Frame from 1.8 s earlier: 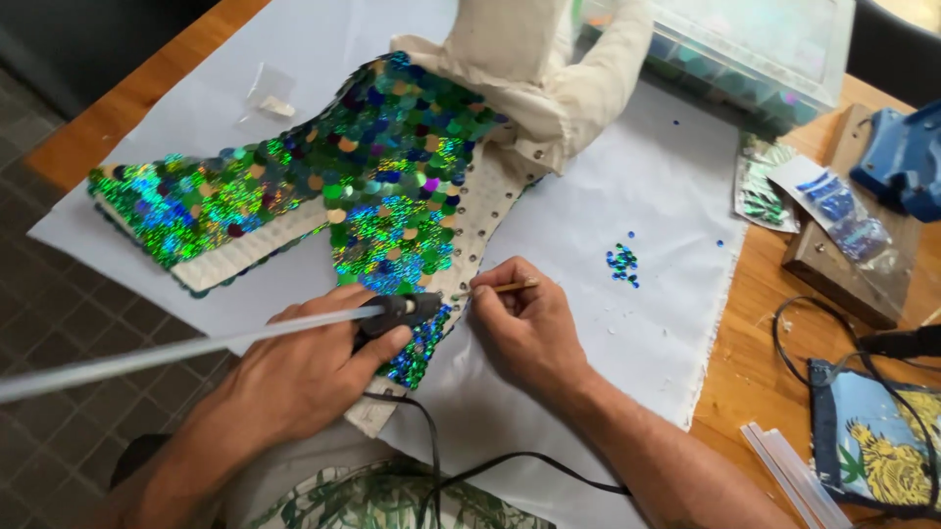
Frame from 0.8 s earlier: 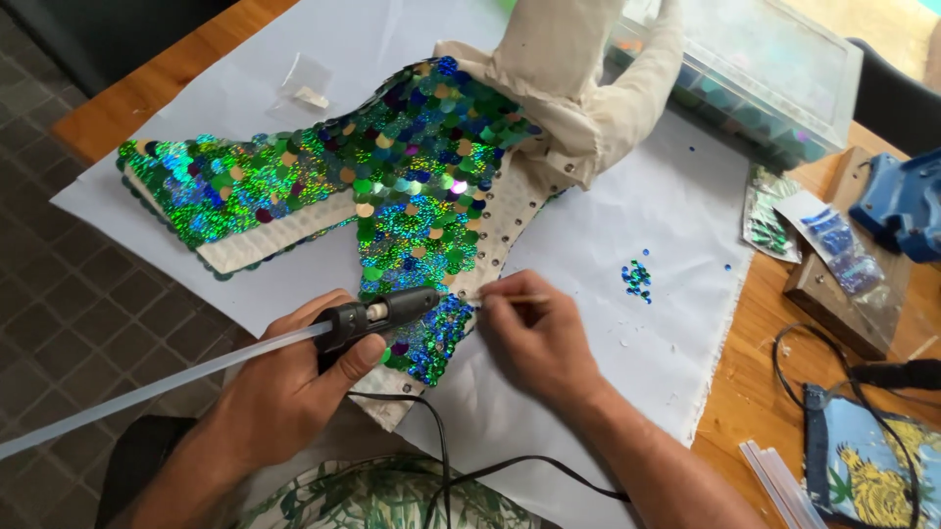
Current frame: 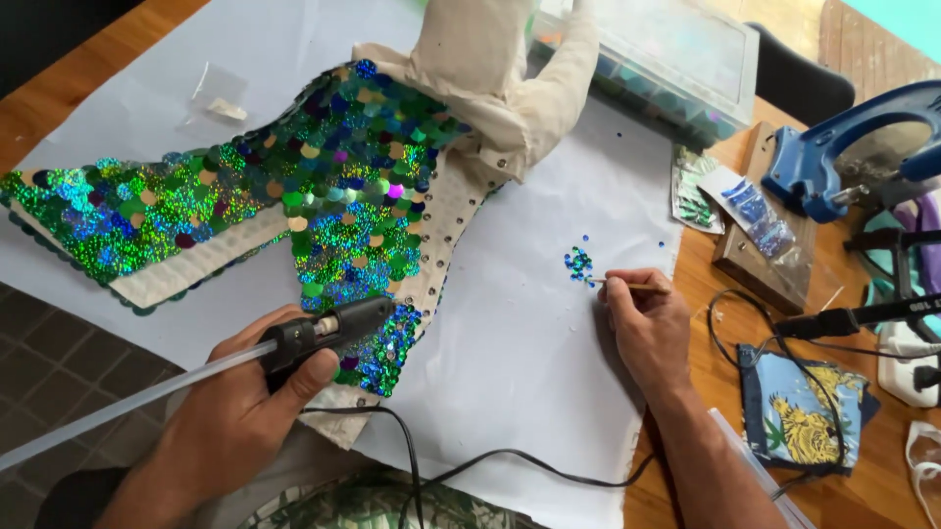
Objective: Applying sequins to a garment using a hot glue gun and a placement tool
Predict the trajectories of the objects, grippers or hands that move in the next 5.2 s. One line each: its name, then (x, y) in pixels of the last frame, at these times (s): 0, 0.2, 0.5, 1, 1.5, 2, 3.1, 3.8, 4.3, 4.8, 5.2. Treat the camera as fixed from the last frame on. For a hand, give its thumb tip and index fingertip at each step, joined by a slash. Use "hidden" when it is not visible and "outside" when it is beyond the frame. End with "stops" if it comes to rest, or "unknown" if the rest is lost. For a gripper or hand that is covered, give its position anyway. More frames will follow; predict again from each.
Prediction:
black hot glue gun: (321, 331) (319, 328) (339, 309) (370, 308) (374, 313) (346, 321) (289, 335) (283, 331) (298, 334) (292, 331) (291, 336)
thin wooden placement stick: (632, 285) (630, 284) (589, 283) (482, 298) (475, 299) (455, 306) (472, 296) (672, 265) (631, 293) (578, 293) (464, 296)
left hand: (327, 353)/(323, 351) (324, 350)/(319, 353) (346, 330)/(338, 324) (384, 326)/(368, 326) (387, 331)/(359, 334) (356, 341)/(329, 359) (299, 354)/(289, 380) (292, 355)/(305, 357) (305, 358)/(316, 370) (299, 355)/(297, 365) (296, 358)/(287, 377)
right hand: (612, 279)/(606, 283) (608, 279)/(604, 278) (569, 280)/(567, 282) (462, 298)/(458, 304) (459, 301)/(451, 304) (436, 304)/(430, 308) (443, 300)/(436, 297) (638, 256)/(640, 260) (612, 290)/(609, 293) (556, 292)/(554, 295) (442, 300)/(442, 305)

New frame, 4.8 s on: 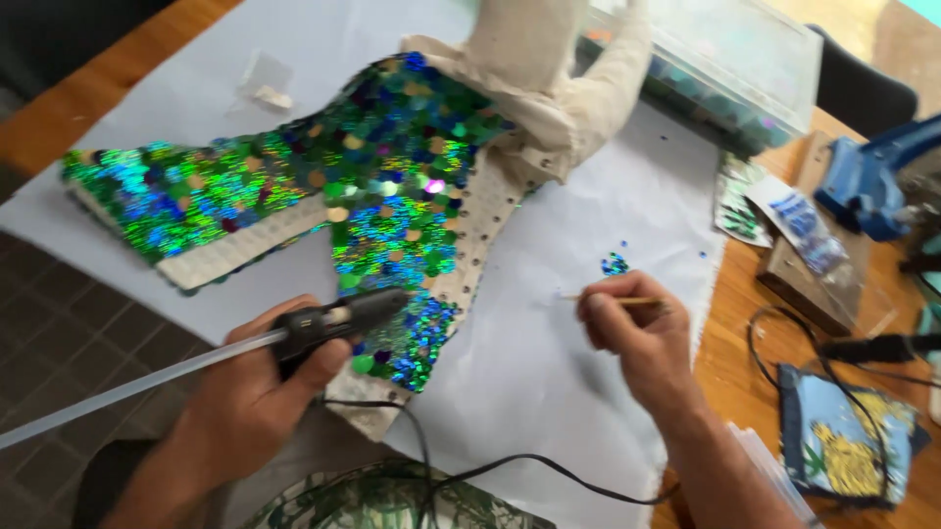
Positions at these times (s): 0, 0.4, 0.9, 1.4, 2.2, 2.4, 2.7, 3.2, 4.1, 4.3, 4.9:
black hot glue gun: (332, 320) (331, 325) (348, 327) (350, 329) (374, 297) (371, 292) (370, 286) (383, 292) (354, 296) (307, 323) (310, 332)
thin wooden placement stick: (617, 300) (500, 296) (487, 300) (500, 300) (671, 293) (674, 297) (666, 295) (673, 294) (527, 302) (480, 298) (472, 301)
left hand: (339, 344)/(335, 354) (336, 347)/(324, 366) (352, 349)/(344, 361) (354, 350)/(347, 352) (384, 317)/(358, 326) (381, 310)/(359, 320) (378, 306)/(347, 325) (391, 307)/(365, 316) (361, 322)/(344, 331) (315, 346)/(287, 375) (317, 356)/(311, 375)
right hand: (595, 297)/(593, 300) (479, 298)/(477, 304) (464, 303)/(464, 310) (475, 303)/(470, 301) (661, 290)/(656, 288) (658, 291)/(653, 297) (646, 289)/(641, 291) (655, 284)/(654, 293) (503, 298)/(494, 297) (459, 296)/(452, 299) (451, 301)/(442, 302)

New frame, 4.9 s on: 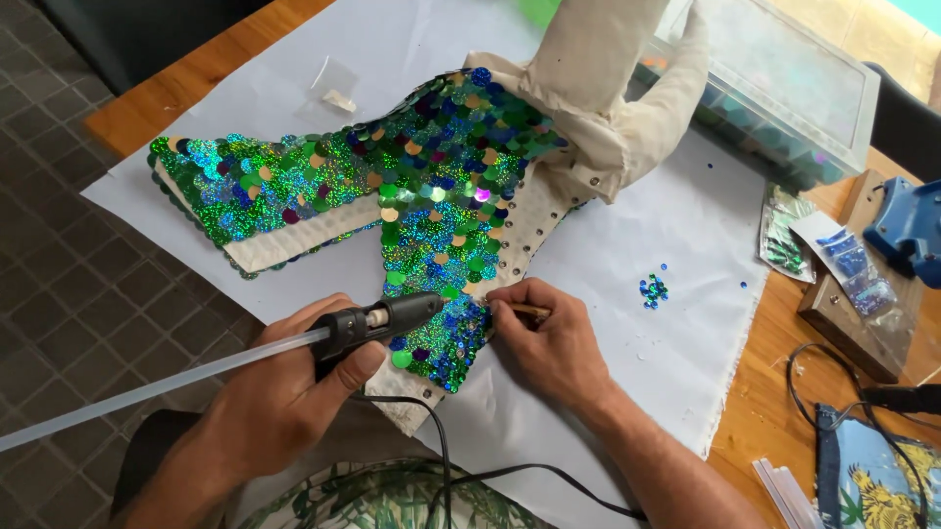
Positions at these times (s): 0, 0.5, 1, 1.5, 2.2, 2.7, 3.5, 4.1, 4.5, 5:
black hot glue gun: (370, 320) (375, 315) (384, 311) (383, 308) (415, 288) (424, 288) (421, 292) (421, 291) (417, 292) (425, 287)
thin wooden placement stick: (516, 307) (683, 289) (708, 305) (709, 308) (622, 294) (612, 292) (610, 298) (632, 301) (639, 309) (547, 303)
small blue sequin: hidden hidden hidden hidden hidden hidden hidden (581, 286) (586, 292) (495, 292)
left hand: (377, 343)/(366, 361) (379, 340)/(366, 352) (390, 336)/(399, 343) (388, 332)/(394, 344) (424, 306)/(412, 312) (431, 307)/(421, 307) (431, 311)/(435, 303) (428, 310)/(419, 320) (421, 314)/(406, 323) (432, 307)/(405, 316)
right hand: (496, 305)/(486, 306) (661, 285)/(657, 280) (696, 299)/(688, 299) (698, 304)/(692, 302) (622, 300)/(611, 296) (616, 310)/(603, 301) (616, 317)/(608, 288) (618, 299)/(620, 300) (626, 305)/(624, 309) (541, 307)/(535, 303)

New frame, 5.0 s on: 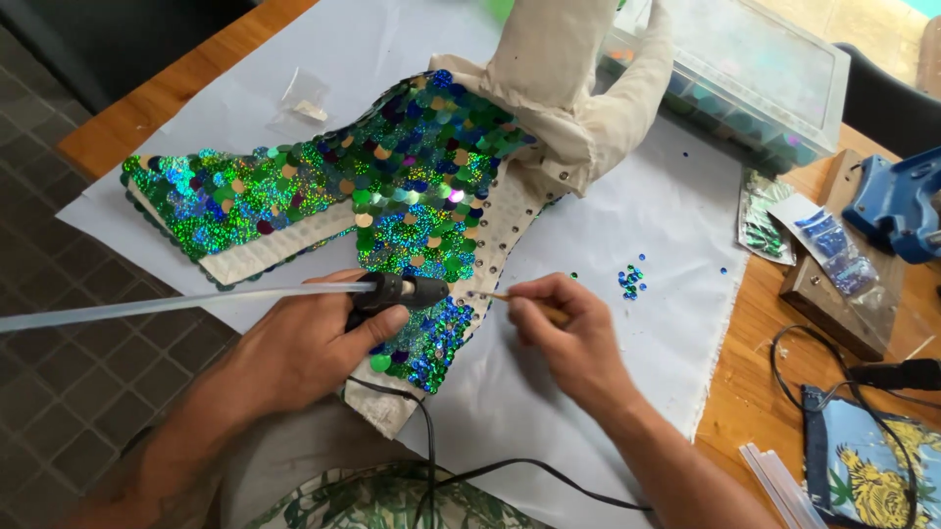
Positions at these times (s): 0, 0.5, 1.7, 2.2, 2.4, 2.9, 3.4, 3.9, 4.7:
black hot glue gun: (397, 291) (403, 292) (409, 294) (384, 298) (379, 303) (371, 307) (360, 305) (350, 304) (348, 309)
thin wooden placement stick: (522, 300) (514, 301) (499, 302) (498, 311) (491, 311) (490, 303) (631, 290) (497, 306) (465, 308)
left hand: (402, 310)/(379, 321) (410, 307)/(389, 313) (415, 313)/(392, 316) (390, 318)/(363, 335) (387, 322)/(364, 339) (376, 326)/(365, 343) (365, 324)/(350, 344) (358, 325)/(338, 346) (355, 328)/(340, 354)
right hand: (517, 305)/(511, 300) (502, 299)/(492, 298) (490, 305)/(483, 297) (483, 309)/(475, 310) (482, 313)/(469, 305) (487, 304)/(474, 303) (598, 291)/(594, 279) (480, 306)/(472, 303) (470, 330)/(463, 312)

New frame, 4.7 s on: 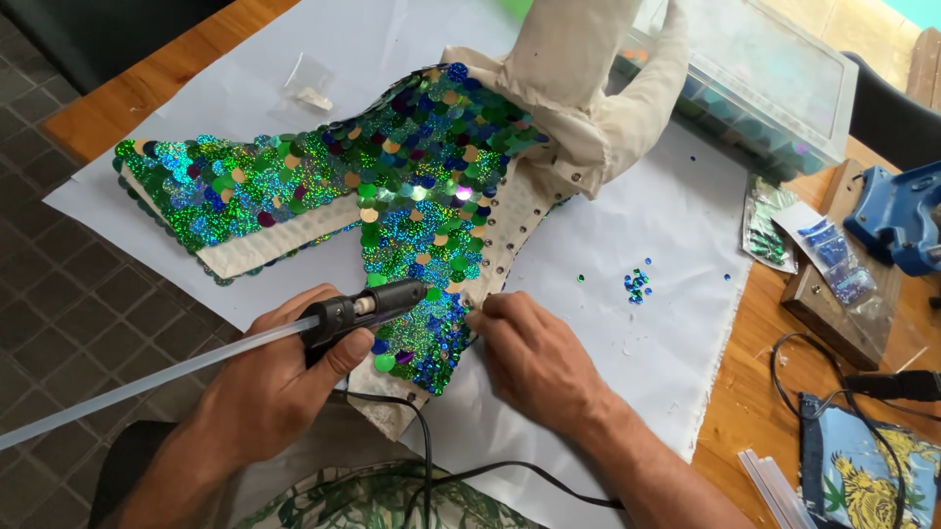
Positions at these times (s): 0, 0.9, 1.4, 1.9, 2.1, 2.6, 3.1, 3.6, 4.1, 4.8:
black hot glue gun: (357, 309) (338, 323) (329, 328) (318, 327) (319, 328) (319, 326) (350, 293) (329, 319) (313, 338) (320, 335)
thin wooden placement stick: (476, 310) (515, 300) (491, 297) (486, 300) (484, 302) (510, 286) (533, 294) (512, 298) (467, 302) (469, 315)
left hand: (365, 329)/(347, 354) (346, 344)/(352, 360) (335, 349)/(332, 372) (323, 349)/(318, 373) (326, 349)/(311, 375) (326, 351)/(324, 372) (364, 326)/(374, 306) (345, 349)/(360, 353) (325, 366)/(343, 366) (328, 365)/(351, 360)
right hand: (481, 332)/(474, 315) (500, 302)/(489, 286) (489, 296)/(470, 290) (482, 296)/(460, 291) (480, 299)/(459, 295) (509, 288)/(490, 282) (525, 297)/(504, 289) (515, 318)/(501, 270) (476, 316)/(474, 296) (482, 322)/(478, 310)

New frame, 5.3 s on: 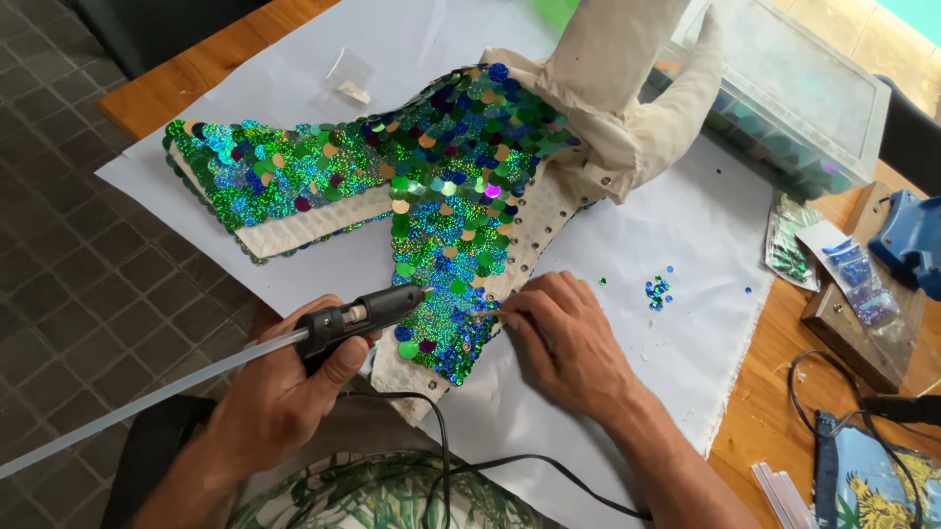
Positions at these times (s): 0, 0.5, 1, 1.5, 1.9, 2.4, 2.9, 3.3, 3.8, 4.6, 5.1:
thin wooden placement stick: (488, 313) (495, 327) (485, 311) (485, 317) (478, 326) (506, 354) (507, 330) (508, 313) (505, 300) (490, 299) (493, 289)
left hand: (360, 343)/(376, 348) (362, 342)/(375, 345) (356, 339)/(369, 349) (354, 341)/(370, 346) (354, 342)/(368, 354) (354, 341)/(371, 349) (351, 338)/(371, 348) (352, 340)/(370, 350) (356, 342)/(363, 356) (340, 335)/(365, 343) (343, 334)/(363, 341)
right hand: (511, 316)/(503, 313) (511, 328)/(502, 325) (506, 320)/(504, 314) (510, 323)/(502, 317) (498, 333)/(494, 332) (504, 354)/(499, 358) (556, 296)/(548, 297) (532, 317)/(525, 313) (525, 327)/(510, 277) (512, 308)/(507, 298) (524, 299)/(507, 287)

